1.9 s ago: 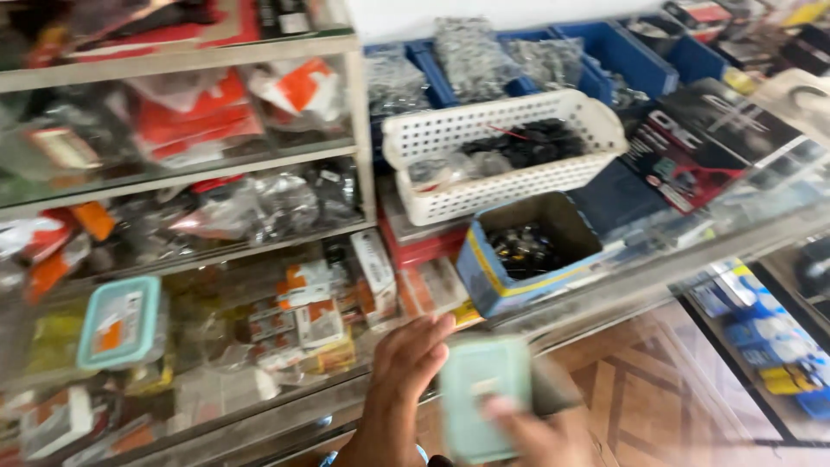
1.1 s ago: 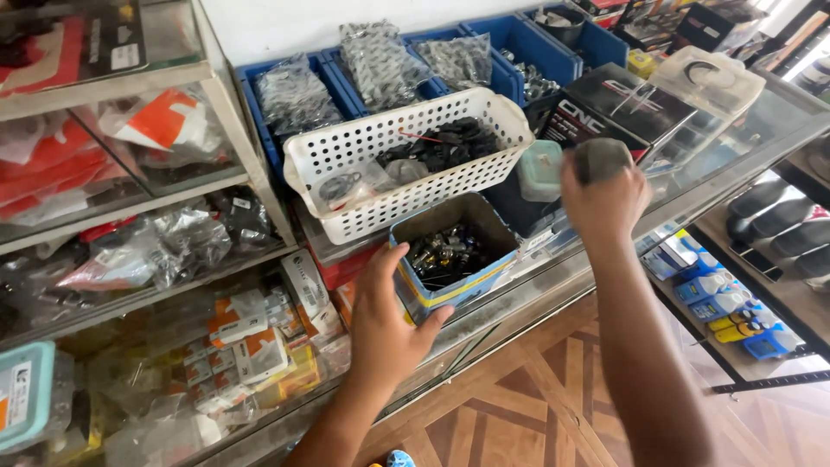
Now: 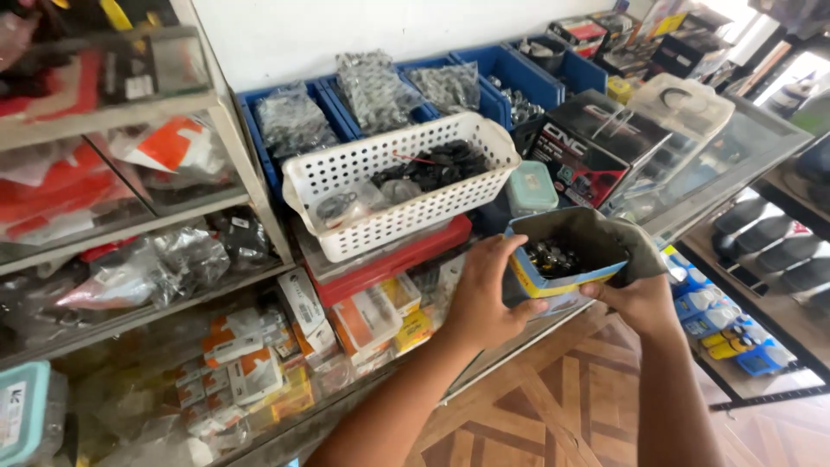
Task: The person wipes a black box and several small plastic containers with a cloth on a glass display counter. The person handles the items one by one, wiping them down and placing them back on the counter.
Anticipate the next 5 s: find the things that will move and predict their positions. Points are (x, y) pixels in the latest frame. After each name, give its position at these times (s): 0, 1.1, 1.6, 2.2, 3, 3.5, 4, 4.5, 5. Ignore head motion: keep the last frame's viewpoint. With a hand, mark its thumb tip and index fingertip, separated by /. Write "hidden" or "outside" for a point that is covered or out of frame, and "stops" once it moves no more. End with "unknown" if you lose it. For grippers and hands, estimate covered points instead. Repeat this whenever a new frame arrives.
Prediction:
open blue box with yellow stripe, holding small parts: (567, 259) (521, 258) stops
dark grey cloth: (632, 249) hidden (334, 365) (67, 417) (146, 396) (165, 402) (149, 423) (230, 396) (84, 416)
container with teal lid and orange-white label: (23, 413) (62, 386) (135, 405) (135, 455) (136, 431) (131, 429) (136, 430) (125, 429) (92, 460)
left hand: (549, 305)/(522, 238) (76, 394)/(46, 383) (119, 466)/outside outside/(20, 364) outside/(32, 367) outside/(54, 368) outside/(81, 372) outside/(69, 374) outside/(48, 369)

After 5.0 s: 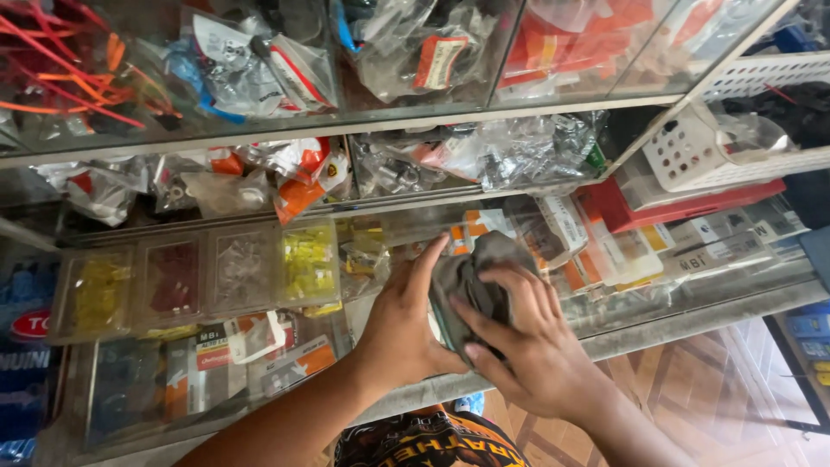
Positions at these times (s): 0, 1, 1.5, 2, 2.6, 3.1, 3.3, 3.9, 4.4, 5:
dark grey cloth: (477, 292) (512, 310) (462, 282) (501, 306) (506, 331) (737, 343) (807, 328) (757, 317) (781, 302) (531, 320)
container with teal lid and orange-white label: (444, 324) (441, 284) (433, 307) (473, 328) (465, 311) (736, 273) (817, 265) (826, 260) stops
clear plastic box of yellow fuses: (309, 263) (309, 263) (309, 263) (309, 263) (309, 263) (309, 263) (309, 263) (411, 285) (473, 309) (499, 336)
clear plastic box of colourless fuses: (243, 270) (243, 270) (243, 270) (243, 270) (243, 270) (268, 271) (278, 272) (314, 273) (313, 288) (313, 288)
left hand: (472, 357)/(441, 236) (411, 305)/(454, 235) (435, 291)/(465, 257) (498, 388)/(460, 255) (501, 369)/(455, 244) (420, 298)/(396, 254) (326, 285)/(294, 255) (432, 329)/(391, 292) (512, 357)/(457, 284) (519, 370)/(485, 302)
right hand: (470, 347)/(468, 312) (486, 367)/(489, 332) (460, 307)/(462, 271) (503, 322)/(477, 289) (463, 364)/(492, 318) (791, 300)/(771, 300) outside (796, 298)/(805, 280) outside/(810, 266) (560, 376)/(532, 353)

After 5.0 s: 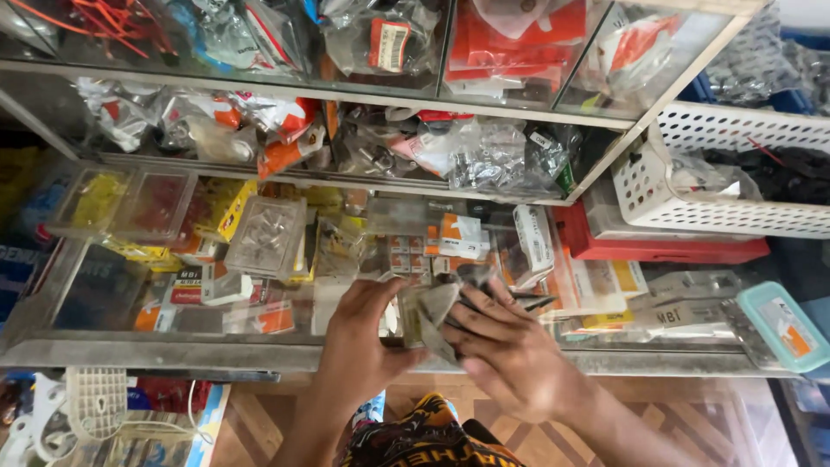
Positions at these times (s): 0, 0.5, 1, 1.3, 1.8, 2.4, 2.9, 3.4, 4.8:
dark grey cloth: (454, 311) (473, 314) (458, 303) (431, 295) (421, 306) (426, 310) (462, 293) (457, 295) (431, 324)
clear plastic box of yellow fuses: (418, 318) (423, 316) (419, 314) (416, 317) (401, 323) (400, 319) (427, 312) (435, 318) hidden
right hand: (465, 368)/(451, 345) (489, 343)/(469, 335) (464, 320)/(451, 316) (432, 304)/(424, 282) (414, 310)/(424, 284) (423, 311)/(429, 290) (452, 291)/(452, 285) (464, 308)/(457, 299) (419, 380)/(411, 341)

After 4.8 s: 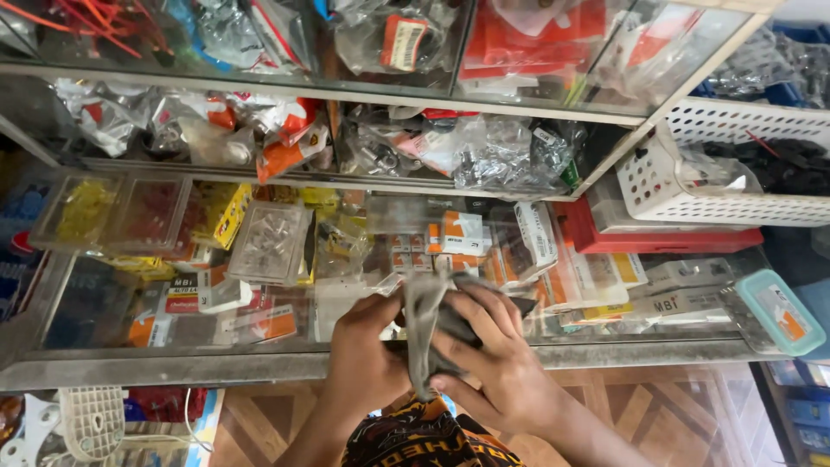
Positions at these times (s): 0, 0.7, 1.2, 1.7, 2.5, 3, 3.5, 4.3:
dark grey cloth: (447, 324) (546, 307) (573, 313) (616, 339) outside hidden hidden (401, 248)
clear plastic box of yellow fuses: hidden (551, 331) (587, 309) (663, 366) outside hidden hidden (731, 262)
clear plastic box of colourless fuses: (270, 243) (270, 243) (270, 243) (270, 243) (270, 243) (270, 243) (330, 248) (382, 279)
left hand: (431, 347)/(422, 294) (486, 369)/(461, 300) (491, 357)/(458, 273) (579, 386)/(594, 314) (652, 348)/(640, 313) (314, 288)/(265, 278) (351, 273)/(294, 221) (373, 326)/(381, 197)
right hand: (438, 380)/(429, 342) (578, 289)/(562, 283) (560, 321)/(549, 294) (639, 336)/(602, 318) outside unknown

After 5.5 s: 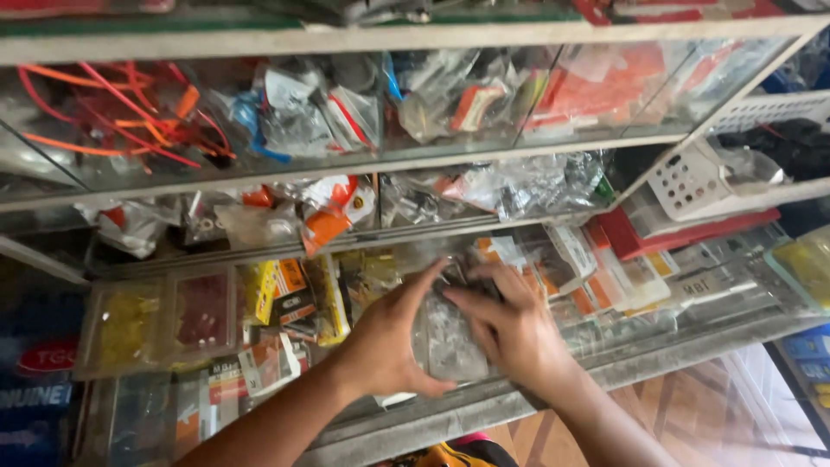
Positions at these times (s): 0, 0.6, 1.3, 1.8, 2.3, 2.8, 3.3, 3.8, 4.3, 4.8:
dark grey cloth: (472, 285) (529, 328) (461, 298) (503, 327) (454, 326) (435, 322) (503, 328) (515, 314) (489, 326) (506, 335)
clear plastic box of colourless fuses: (451, 337) (447, 318) (430, 340) (417, 314) (420, 326) (419, 344) (431, 317) (446, 346) (444, 369) (453, 368)
left hand: (450, 385)/(437, 253) (429, 375)/(443, 273) (400, 381)/(445, 293) (379, 360)/(435, 271) (397, 316)/(438, 264) (410, 339)/(428, 267) (414, 338)/(423, 253) (387, 344)/(433, 273) (399, 360)/(435, 308) (408, 361)/(444, 306)
right hand: (472, 312)/(452, 289) (541, 343)/(540, 309) (478, 320)/(477, 303) (563, 362)/(530, 295) (464, 358)/(461, 317) (462, 339)/(452, 310) (516, 333)/(525, 289) (539, 324)/(530, 283) (482, 357)/(474, 327) (495, 359)/(492, 331)

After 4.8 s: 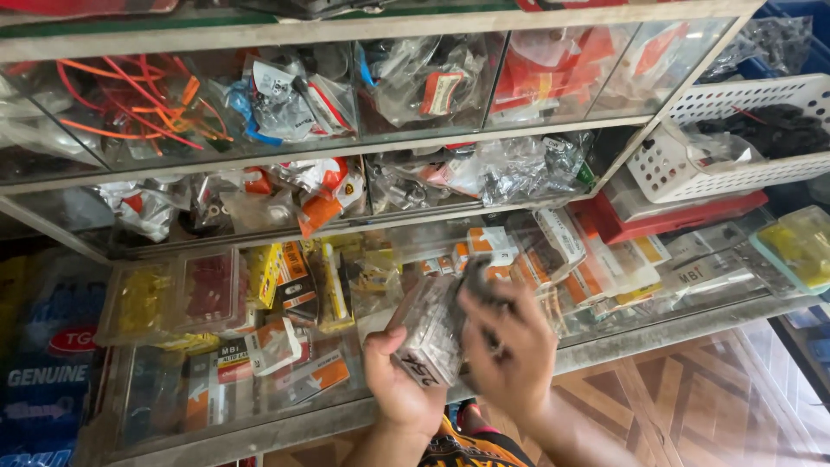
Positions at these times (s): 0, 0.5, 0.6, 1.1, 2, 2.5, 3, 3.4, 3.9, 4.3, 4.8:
dark grey cloth: (480, 305) (486, 312) (461, 341) (478, 366) (478, 371) (497, 397) (497, 367) (499, 364) (505, 365) (490, 361) (466, 348)
clear plastic box of colourless fuses: (428, 332) (430, 336) (421, 324) (441, 330) (441, 350) (445, 394) (460, 433) (464, 435) (439, 386) (449, 323) (441, 315)
left hand: (392, 332)/(430, 285) (395, 341)/(425, 280) (387, 338)/(414, 275) (415, 351)/(435, 267) (434, 371)/(453, 298) (461, 405)/(454, 336) (468, 453)/(471, 372) (470, 462)/(477, 382) (429, 417)/(461, 342) (404, 306)/(437, 283) (413, 304)/(435, 284)
right hand: (471, 328)/(465, 300) (470, 330)/(474, 310) (448, 368)/(453, 349) (463, 391)/(473, 362) (472, 397)/(472, 366) (493, 375)/(487, 350) (484, 377)/(493, 363) (487, 382)/(498, 366) (498, 358)/(503, 346) (487, 377)/(490, 358) (463, 369)/(460, 342)

